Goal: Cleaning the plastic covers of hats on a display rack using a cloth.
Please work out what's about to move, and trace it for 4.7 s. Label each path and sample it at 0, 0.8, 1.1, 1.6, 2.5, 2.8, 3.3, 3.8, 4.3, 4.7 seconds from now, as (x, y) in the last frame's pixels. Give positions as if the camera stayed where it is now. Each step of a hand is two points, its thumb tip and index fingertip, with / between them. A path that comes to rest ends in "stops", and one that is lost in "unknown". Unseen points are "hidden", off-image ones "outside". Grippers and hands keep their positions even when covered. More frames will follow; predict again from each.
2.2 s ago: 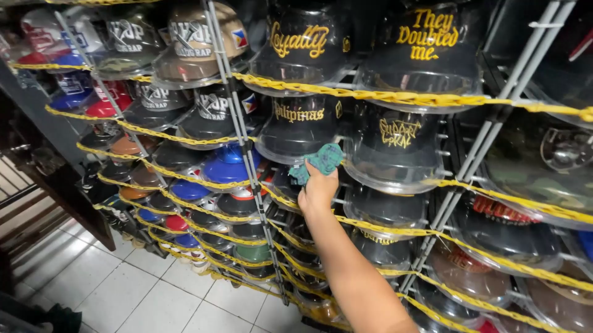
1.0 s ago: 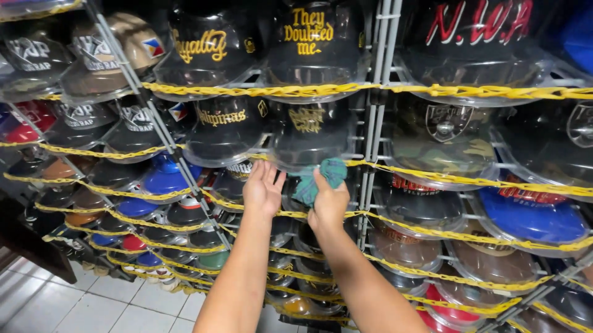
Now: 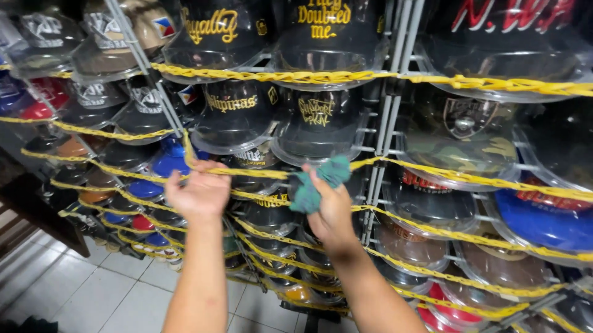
green plaid cloth: (318, 182) (291, 303) (289, 325) outside outside outside outside outside (366, 328) outside
yellow plastic chain: (273, 174) (278, 151) stops
yellow plastic chain: (278, 200) (278, 200) (278, 200) (278, 200) (278, 200) (278, 200) (278, 200) (278, 200) (278, 200) (292, 212)
left hand: (177, 171)/(192, 162) (279, 296)/(281, 295) (278, 324)/(271, 325) (265, 330)/outside outside outside outside outside (341, 295)/(339, 270) (311, 233)/(294, 202)
right hand: (310, 174)/(313, 166) (289, 298)/(288, 288) (287, 319)/(288, 307) (340, 329)/(325, 322) outside/(391, 329) outside outside (369, 312)/(368, 326) (369, 318)/(365, 311) (394, 330)/(386, 322)

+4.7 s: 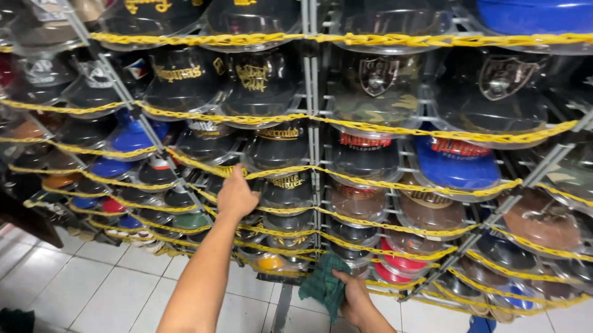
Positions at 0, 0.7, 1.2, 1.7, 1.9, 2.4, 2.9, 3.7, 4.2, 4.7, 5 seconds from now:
green plaid cloth: (324, 283) (346, 278) (315, 228) (313, 245) (318, 240) (313, 255) (265, 261) (300, 309) (323, 276) (317, 242) (297, 255)
black 'Underrated' cap in clear cover: (278, 148) (269, 149) (265, 202) (262, 273) (271, 276) (272, 271) (267, 277) (269, 260) (265, 261) (270, 256) (262, 254)
left hand: (257, 192)/(242, 166) (252, 173)/(253, 172) (249, 265)/(232, 241) (211, 279)/(219, 272) (220, 267)/(231, 266) (239, 276)/(242, 251) (247, 277)/(252, 259) (226, 287)/(214, 273) (235, 304)/(215, 295) (246, 293)/(225, 281) (242, 286)/(224, 273)
right hand: (332, 271)/(328, 267) (350, 270)/(345, 266) (330, 217)/(311, 210) (310, 239)/(315, 251) (315, 241)/(315, 258) (312, 232)/(295, 239) (256, 303)/(258, 284) (314, 325)/(306, 301) (311, 307)/(301, 286) (302, 278)/(296, 255) (303, 267)/(294, 244)

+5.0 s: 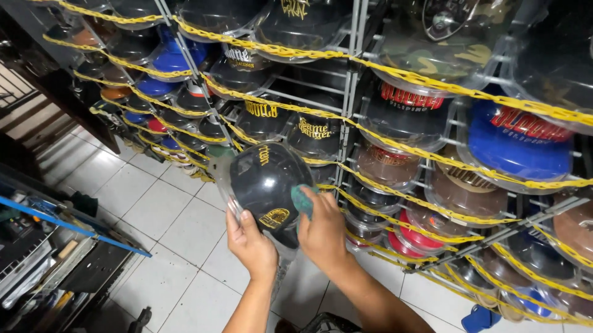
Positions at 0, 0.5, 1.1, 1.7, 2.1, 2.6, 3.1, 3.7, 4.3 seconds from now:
green plaid cloth: (303, 199) (290, 217) (310, 175) (310, 213) (308, 215) (316, 219) (279, 232) (326, 205) (299, 177)
black 'Underrated' cap in clear cover: (268, 190) (263, 186) (265, 204) (265, 234) (266, 231) (268, 226) (251, 181) (256, 201) (278, 243)
left hand: (244, 214)/(231, 199) (229, 207)/(221, 193) (214, 205)/(219, 192) (226, 220)/(230, 214) (225, 220)/(227, 206) (222, 214)/(227, 202) (207, 205)/(203, 186) (217, 211)/(218, 195) (230, 213)/(241, 200)
right hand: (306, 212)/(302, 189) (278, 248)/(269, 222) (305, 160)/(301, 171) (301, 191)/(301, 185) (296, 194)/(298, 179) (306, 183)/(305, 189) (272, 259)/(258, 241) (316, 190)/(333, 201) (289, 172)/(289, 182)

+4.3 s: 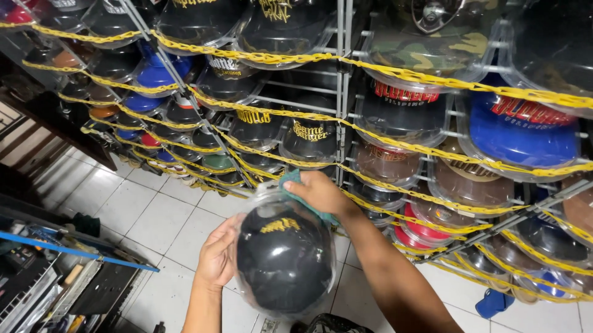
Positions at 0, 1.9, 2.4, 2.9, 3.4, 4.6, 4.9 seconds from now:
green plaid cloth: (298, 187) (277, 138) (282, 129) (298, 190) (322, 217) (291, 207) (263, 154)
black 'Underrated' cap in clear cover: (284, 257) (285, 97) (293, 94) (296, 99) stops
camouflage 'Bone' cap in clear cover: (225, 80) (225, 80) (225, 80) (225, 80) (225, 80) (214, 99) (211, 99)
right hand: (287, 182)/(289, 192) (278, 108)/(291, 127) (289, 104)/(297, 125) (321, 168)/(309, 171) (344, 194)/(333, 193) (300, 184)/(296, 185) (265, 122)/(281, 142)

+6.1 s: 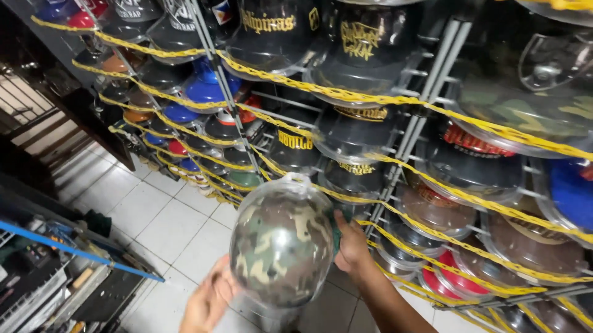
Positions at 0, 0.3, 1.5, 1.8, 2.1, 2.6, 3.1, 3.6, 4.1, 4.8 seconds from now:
green plaid cloth: (337, 229) (360, 256) (388, 292) (394, 321) (410, 323) (387, 281) (403, 272) (407, 311) (385, 281) (431, 242)
camouflage 'Bone' cap in clear cover: (282, 243) (321, 296) (342, 319) (332, 307) (341, 281) outside outside outside outside (389, 289)
left hand: (220, 273)/(239, 258) (271, 253)/(283, 250) (277, 272)/(285, 268) (255, 267)/(265, 264) (254, 272)/(264, 264) (319, 273)/(312, 245) (332, 258)/(338, 269) (271, 255)/(283, 257) (371, 282)/(352, 285) (318, 267)/(331, 271)
right hand: (338, 212)/(327, 208) (357, 242)/(348, 245) (382, 275)/(380, 281) (388, 295)/(385, 306) (415, 287)/(403, 293) (380, 281)/(390, 295) (396, 272)/(404, 287) (401, 291)/(400, 300) (382, 285)/(388, 287) (428, 237)/(414, 240)

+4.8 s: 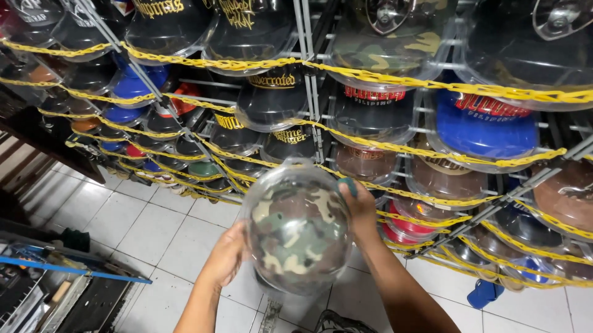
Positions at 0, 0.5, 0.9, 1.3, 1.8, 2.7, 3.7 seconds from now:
green plaid cloth: (348, 188) (332, 202) (306, 212) (299, 185) (335, 216) (329, 198) (271, 235)
camouflage 'Bone' cap in clear cover: (296, 229) (302, 230) (289, 223) (278, 212) (287, 223) (294, 249) (205, 213)
left hand: (245, 225)/(260, 228) (278, 247)/(284, 236) (282, 237)/(288, 228) (262, 230)/(267, 226) (242, 245)/(254, 229) (254, 265)/(260, 260) (161, 228)/(175, 217)
right hand: (342, 183)/(337, 190) (327, 182)/(311, 190) (282, 252)/(274, 231) (276, 232)/(269, 210) (339, 213)/(337, 230) (329, 186)/(323, 192) (278, 219)/(277, 217)

